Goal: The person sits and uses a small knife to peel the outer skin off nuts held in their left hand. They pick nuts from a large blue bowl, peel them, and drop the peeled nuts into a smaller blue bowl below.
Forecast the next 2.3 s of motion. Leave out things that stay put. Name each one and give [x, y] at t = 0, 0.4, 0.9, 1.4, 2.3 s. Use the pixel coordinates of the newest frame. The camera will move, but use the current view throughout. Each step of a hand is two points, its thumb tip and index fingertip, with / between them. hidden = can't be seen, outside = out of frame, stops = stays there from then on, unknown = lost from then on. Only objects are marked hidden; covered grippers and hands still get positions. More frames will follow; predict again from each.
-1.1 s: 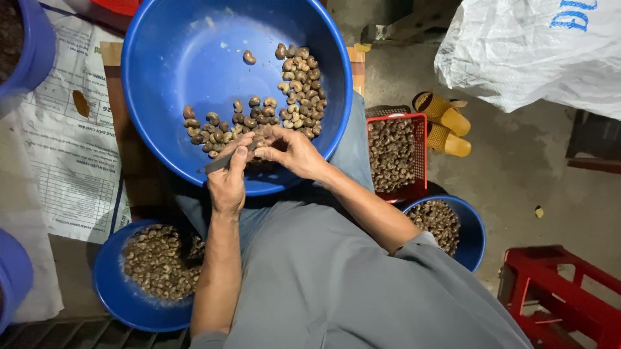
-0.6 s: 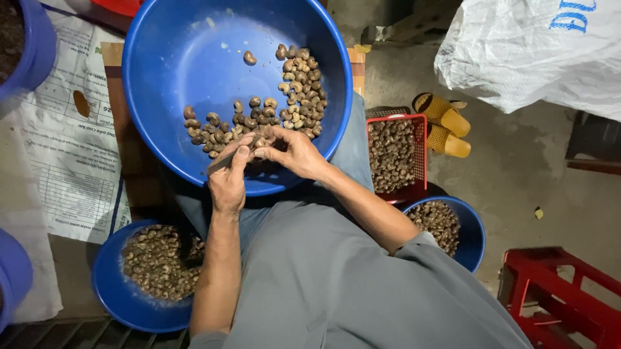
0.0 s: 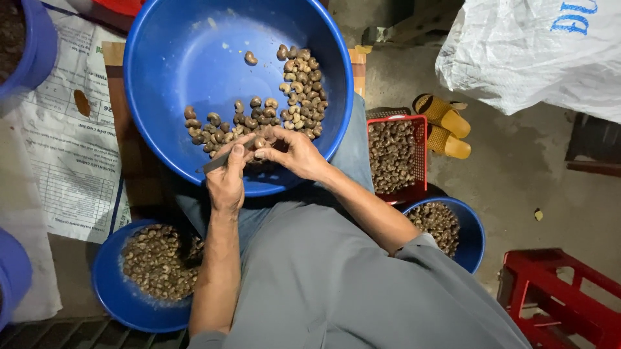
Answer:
small knife: [221, 161] [225, 161] [222, 157] [248, 135] [245, 143]
cashew nut: [259, 143] [261, 143] [282, 135] hidden hidden
left hand: [241, 146]/[249, 137] [244, 146]/[250, 139] [242, 141]/[249, 135] [259, 131]/[264, 128] [243, 138]/[239, 133]
right hand: [258, 151]/[261, 139] [260, 152]/[268, 143] [274, 146]/[278, 129] [396, 138]/[402, 132] [425, 119]/[422, 105]

